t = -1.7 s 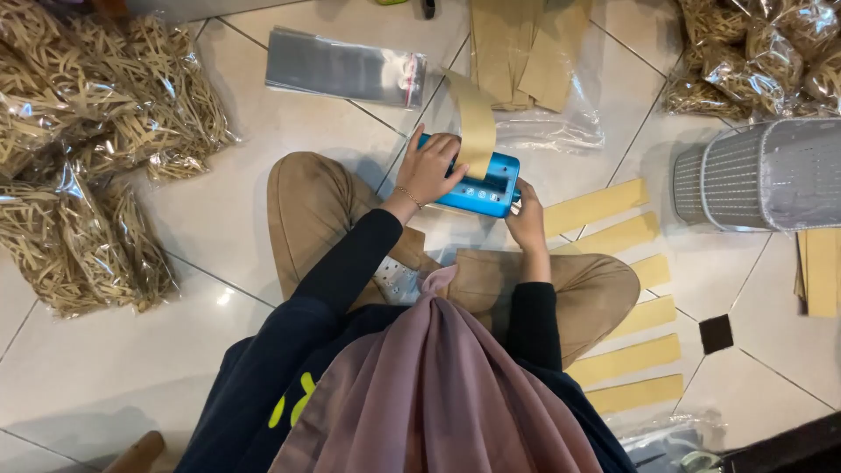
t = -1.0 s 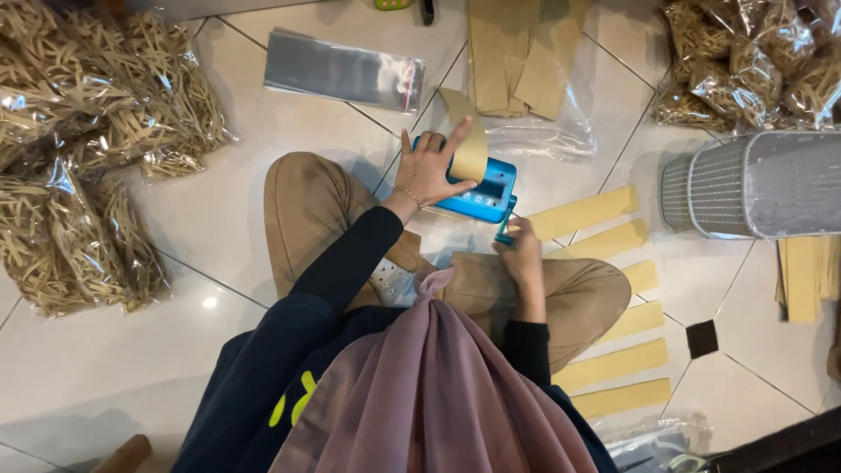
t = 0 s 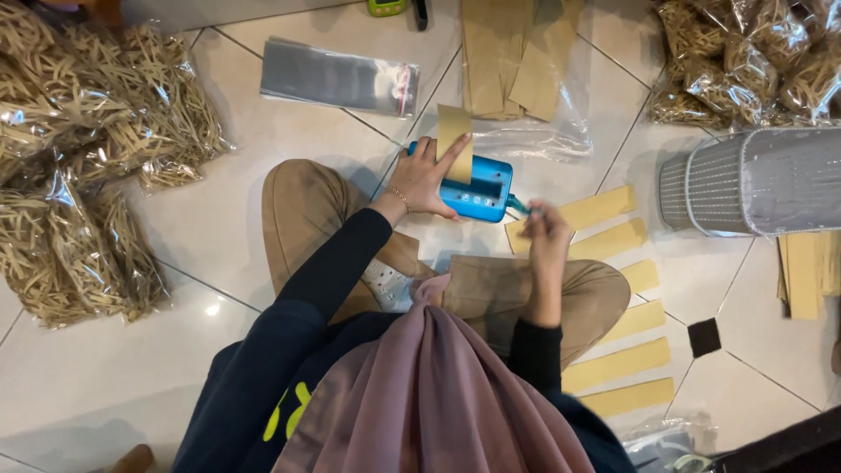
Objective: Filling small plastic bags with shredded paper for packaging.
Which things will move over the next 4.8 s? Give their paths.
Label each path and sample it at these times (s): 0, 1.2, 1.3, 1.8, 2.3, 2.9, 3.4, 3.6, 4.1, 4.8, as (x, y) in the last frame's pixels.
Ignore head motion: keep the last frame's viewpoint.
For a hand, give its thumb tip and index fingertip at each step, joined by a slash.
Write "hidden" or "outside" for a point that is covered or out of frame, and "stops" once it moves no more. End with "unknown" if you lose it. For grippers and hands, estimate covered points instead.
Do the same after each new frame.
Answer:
tan paper strip: (455, 142) (456, 131) (457, 135) (457, 137) (454, 149) (455, 152) (458, 165) (458, 159) (462, 157) (465, 169)
left hand: (458, 221)/(467, 137) (459, 218)/(468, 143) (459, 219)/(469, 144) (460, 218)/(470, 150) (457, 216)/(468, 149) (454, 216)/(470, 151) (451, 219)/(473, 158) (450, 222)/(472, 155) (452, 218)/(474, 152) (444, 223)/(473, 164)
right hand: (535, 214)/(530, 205) (504, 209)/(499, 216) (510, 230)/(501, 234) (514, 167)/(512, 169) (542, 186)/(547, 183) (523, 218)/(522, 216) (544, 128)/(532, 138) (512, 169)/(506, 175) (508, 190)/(511, 187) (519, 164)/(526, 167)

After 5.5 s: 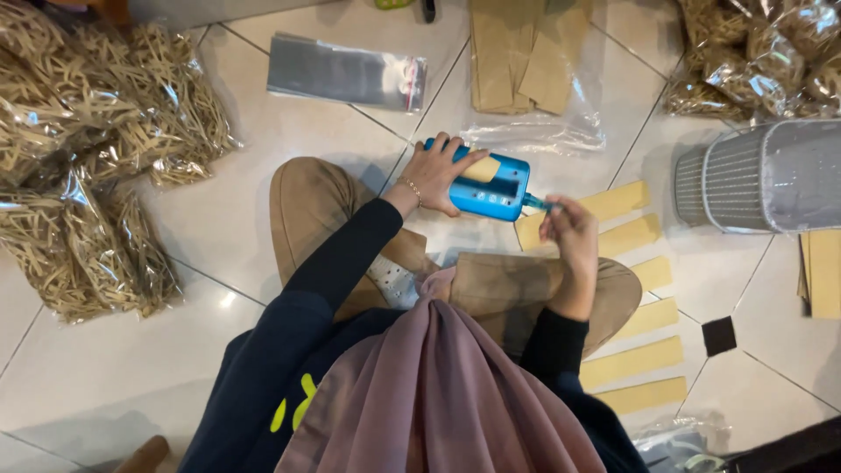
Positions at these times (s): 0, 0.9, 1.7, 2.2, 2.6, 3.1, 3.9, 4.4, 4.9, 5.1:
blue hand-crank shredder top: (480, 183) (477, 182) (478, 181) (450, 183) (466, 173) (455, 179) (516, 95) (514, 107) stops
bunch of shredded tan paper: hidden hidden hidden hidden (431, 201) (446, 200) (465, 200) (460, 196) (437, 193) (434, 184)
left hand: (456, 216)/(485, 152) (455, 216)/(484, 157) (460, 216)/(486, 150) (410, 179)/(402, 145) (420, 207)/(418, 150) (486, 210)/(477, 180) (451, 198)/(445, 201) (446, 191)/(439, 199) (439, 180)/(443, 158) (396, 131)/(395, 126)
right hand: (554, 209)/(547, 198) (557, 139)/(542, 162) (548, 164)/(541, 162) (464, 225)/(467, 155) (471, 228)/(492, 150) (462, 234)/(487, 151) (512, 136)/(539, 71) (472, 180)/(470, 182) (445, 193)/(446, 192) (452, 190)/(454, 186)

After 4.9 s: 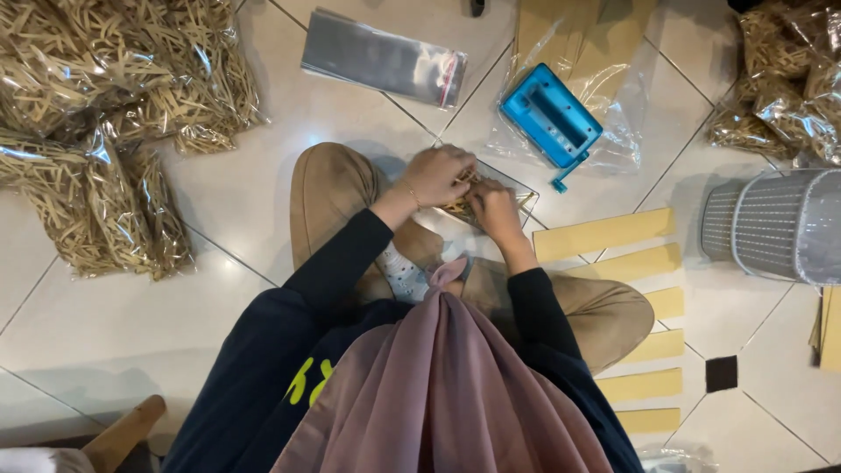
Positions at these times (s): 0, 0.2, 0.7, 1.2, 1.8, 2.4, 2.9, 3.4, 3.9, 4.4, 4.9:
small clear plastic bag: hidden hidden (384, 58) (384, 58) (492, 152) (506, 263) (474, 259) (452, 220) (447, 233) (433, 233) (417, 233)
left hand: (466, 186)/(473, 164) (428, 128)/(428, 123) (425, 97)/(426, 99) (419, 99)/(422, 94) (471, 174)/(479, 151) (502, 278)/(513, 254) (459, 288)/(458, 241) (398, 238)/(429, 209) (359, 191)/(387, 168) (403, 206)/(392, 193) (370, 188)/(357, 182)
right hand: (469, 198)/(469, 197) (478, 197)/(480, 194) (500, 229)/(498, 227) (527, 256)/(525, 257) (543, 247)/(541, 244) (512, 294)/(524, 279) (527, 267)/(531, 271) (572, 265)/(572, 264) (531, 277)/(522, 253) (538, 282)/(516, 261) (512, 271)/(496, 243)

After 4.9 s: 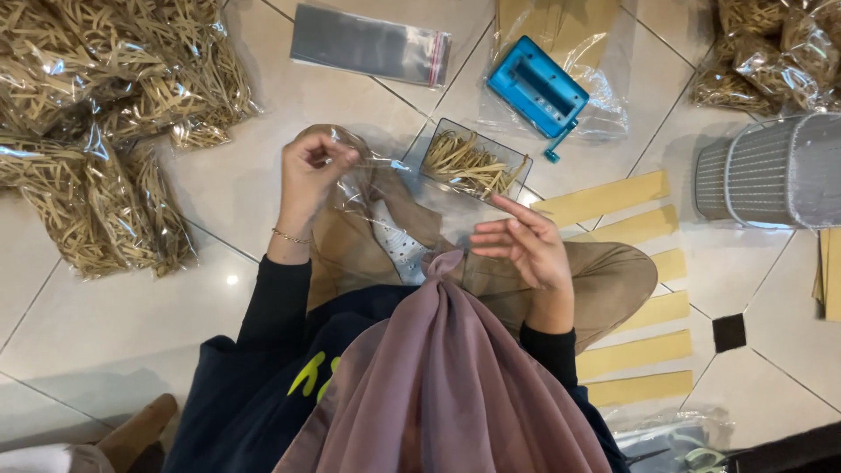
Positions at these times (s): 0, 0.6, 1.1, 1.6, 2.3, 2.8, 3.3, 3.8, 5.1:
bunch of shredded tan paper: (470, 164) (470, 164) (470, 164) (470, 164) (452, 161) (465, 167) (466, 163) (481, 164) (479, 157)
small clear plastic bag: (414, 200) (365, 223) (354, 217) (344, 218) (355, 212) (356, 211) (360, 215) (354, 220) (354, 220)
left hand: (366, 150)/(352, 147) (433, 254)/(438, 189) (421, 227)/(425, 188) (412, 230)/(418, 199) (390, 225)/(389, 191) (392, 220)/(386, 182) (417, 241)/(414, 187) (474, 187)/(494, 131) (483, 164)/(484, 106)
right hand: (510, 224)/(493, 200) (424, 220)/(414, 192) (439, 208)/(422, 196) (410, 215)/(402, 213) (444, 180)/(441, 150) (442, 184)/(438, 152) (469, 172)/(464, 154) (471, 174)/(472, 152) (447, 177)/(478, 118)

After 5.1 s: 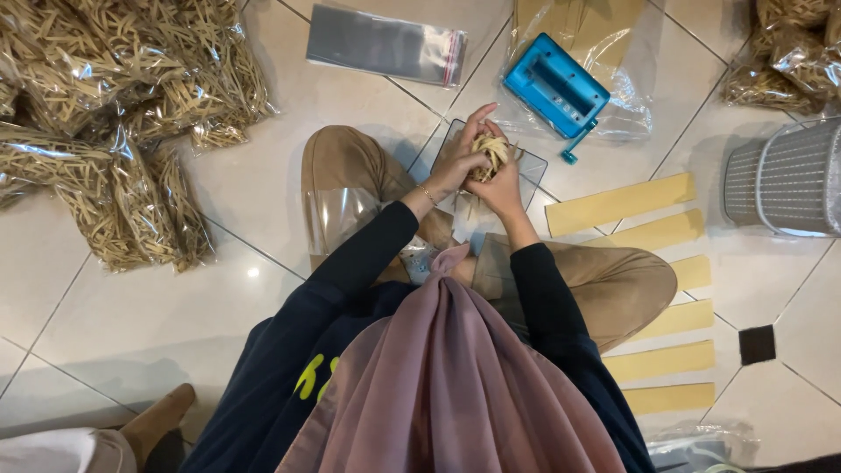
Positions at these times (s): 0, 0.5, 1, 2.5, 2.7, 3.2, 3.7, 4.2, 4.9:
bunch of shredded tan paper: (489, 156) (505, 164) (500, 169) (502, 166) (501, 166) (483, 162) (488, 164) (486, 164) (481, 186)
small clear plastic bag: (361, 221) (361, 221) (405, 194) (433, 148) (436, 147) (457, 186) (460, 191) (459, 187) (456, 161)
left hand: (492, 164)/(495, 104) (457, 151)/(455, 122) (406, 198)/(399, 189) (464, 162)/(461, 138) (463, 163)/(463, 145) (463, 151)/(475, 143) (468, 158)/(481, 148) (460, 158)/(472, 138) (462, 144)/(467, 135)
right hand: (457, 176)/(489, 117) (495, 171)/(506, 147) (491, 176)/(499, 149) (492, 182)/(509, 144) (486, 179)/(508, 147) (473, 178)/(484, 148) (481, 169)/(492, 144) (478, 171)/(482, 152) (466, 184)/(478, 166)

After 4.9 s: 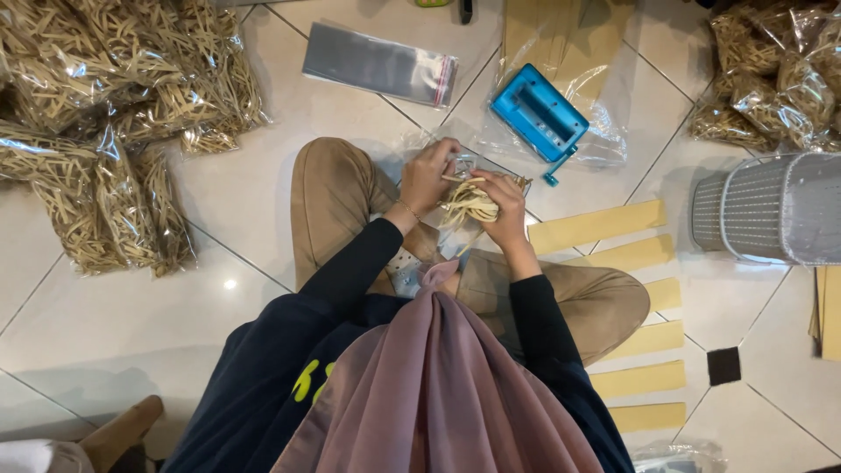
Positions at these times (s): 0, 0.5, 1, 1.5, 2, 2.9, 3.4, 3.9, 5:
bunch of shredded tan paper: (470, 202) (479, 179) (483, 182) (480, 184) (477, 189) (483, 188) (480, 186) (471, 179) (479, 189)
small clear plastic bag: (447, 177) (453, 205) (453, 205) (452, 206) (451, 208) (454, 208) (455, 212) (456, 213) (461, 217)
left hand: (452, 162)/(457, 154) (461, 171)/(468, 170) (465, 172)/(470, 168) (461, 171)/(466, 163) (460, 173)/(467, 166) (462, 179)/(465, 172) (457, 176)/(462, 170) (460, 172)/(461, 168) (477, 179)/(483, 170)
right hand: (456, 200)/(467, 183) (473, 184)/(487, 162) (474, 179)/(476, 170) (486, 184)/(484, 169) (474, 186)/(472, 170) (470, 185)/(475, 179) (476, 189)/(475, 183) (475, 183)/(480, 175) (476, 176)/(482, 177)

